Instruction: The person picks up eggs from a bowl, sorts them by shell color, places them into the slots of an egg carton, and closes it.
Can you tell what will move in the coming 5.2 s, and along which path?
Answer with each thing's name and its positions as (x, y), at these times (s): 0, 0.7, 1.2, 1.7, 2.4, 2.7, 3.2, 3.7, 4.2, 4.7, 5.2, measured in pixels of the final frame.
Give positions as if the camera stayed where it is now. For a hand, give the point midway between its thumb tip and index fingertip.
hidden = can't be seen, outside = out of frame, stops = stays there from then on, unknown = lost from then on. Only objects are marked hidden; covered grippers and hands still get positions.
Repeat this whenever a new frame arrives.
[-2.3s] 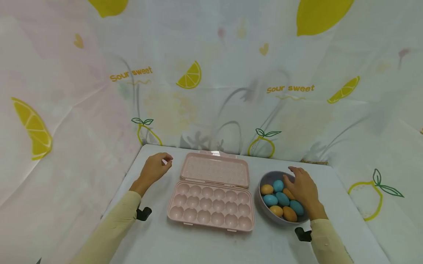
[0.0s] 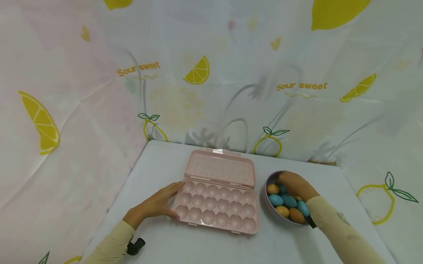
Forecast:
blue egg: (282, 189) (284, 189) (279, 177) (259, 169) (221, 170) (209, 175) (193, 183) (189, 186) stops
right hand: (279, 188) (279, 192) (275, 178) (253, 169) (216, 171) (203, 176) (188, 184) (184, 187) (183, 186) (183, 187) (194, 181)

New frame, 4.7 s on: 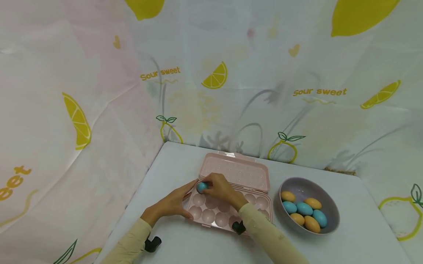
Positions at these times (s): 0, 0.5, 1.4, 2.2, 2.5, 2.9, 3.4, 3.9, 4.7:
blue egg: (290, 207) (290, 207) (290, 207) (290, 207) (289, 205) (288, 203) (288, 201) (287, 188) (252, 178)
right hand: (197, 188) (208, 182) (260, 181) (285, 201) (287, 207) (284, 205) (283, 204) (281, 189) (247, 178)

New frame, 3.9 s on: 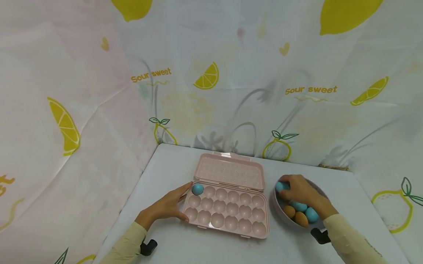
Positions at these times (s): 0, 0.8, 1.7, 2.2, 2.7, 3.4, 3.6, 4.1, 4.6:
blue egg: (281, 186) (246, 177) (215, 187) (210, 188) stops
right hand: (276, 188) (241, 178) (209, 187) (205, 190) (204, 192) (212, 188) (222, 184) (256, 185) (280, 190)

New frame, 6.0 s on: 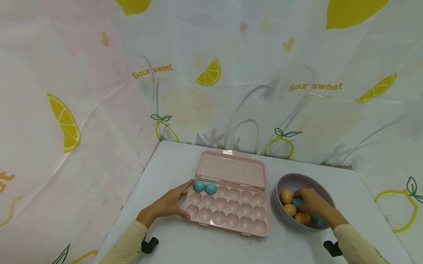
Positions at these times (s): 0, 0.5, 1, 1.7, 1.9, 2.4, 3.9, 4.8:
blue egg: (298, 202) (298, 200) (297, 194) (283, 179) (275, 177) (254, 175) (223, 188) (222, 190)
right hand: (291, 204) (293, 203) (292, 196) (278, 180) (270, 178) (249, 176) (218, 189) (217, 192)

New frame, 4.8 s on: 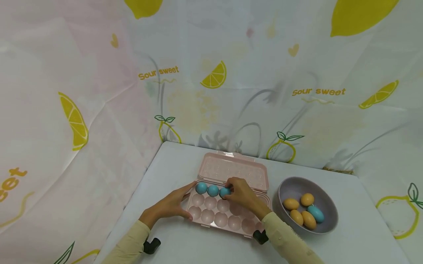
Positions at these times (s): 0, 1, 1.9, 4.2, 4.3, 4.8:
right hand: (220, 194) (229, 184) (265, 180) (309, 213) (309, 213) (306, 211)

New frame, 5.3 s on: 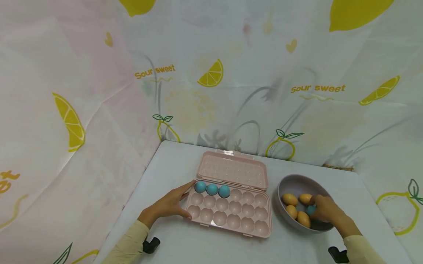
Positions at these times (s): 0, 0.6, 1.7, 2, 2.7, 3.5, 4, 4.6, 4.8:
blue egg: (311, 210) (307, 198) (268, 186) (256, 185) (244, 186) (237, 192) stops
right hand: (308, 211) (300, 200) (262, 187) (251, 186) (238, 188) (231, 194) (231, 196) (231, 194) (232, 193)

